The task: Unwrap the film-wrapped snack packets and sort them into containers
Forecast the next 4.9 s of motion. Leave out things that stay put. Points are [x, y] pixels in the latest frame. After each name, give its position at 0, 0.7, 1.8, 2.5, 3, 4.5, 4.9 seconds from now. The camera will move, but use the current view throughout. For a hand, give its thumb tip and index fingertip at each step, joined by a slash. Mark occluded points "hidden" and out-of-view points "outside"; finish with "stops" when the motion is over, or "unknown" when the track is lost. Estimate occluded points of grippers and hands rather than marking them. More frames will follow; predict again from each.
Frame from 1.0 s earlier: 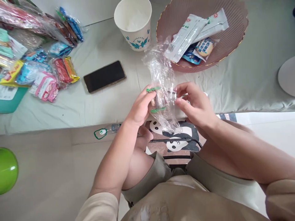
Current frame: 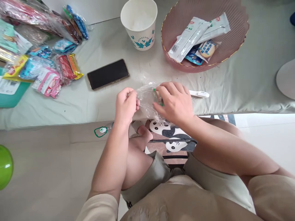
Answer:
clear plastic film: [147, 101] [149, 93] [145, 99] [152, 102] [157, 105] [153, 99] [157, 94]
green-edged snack packet: [159, 98] [166, 93] [167, 99] [180, 97] [237, 27] [206, 52] [206, 52]
left hand: [136, 95]/[136, 96] [126, 103]/[125, 101] [125, 100]/[125, 98] [126, 99]/[126, 98] [130, 102]/[131, 100] [120, 75]/[120, 88] [112, 77]/[113, 84]
right hand: [157, 100]/[155, 92] [174, 94]/[163, 90] [165, 105]/[157, 92] [180, 95]/[182, 92] [248, 13]/[258, 2] [183, 78]/[185, 86] [204, 66]/[209, 76]

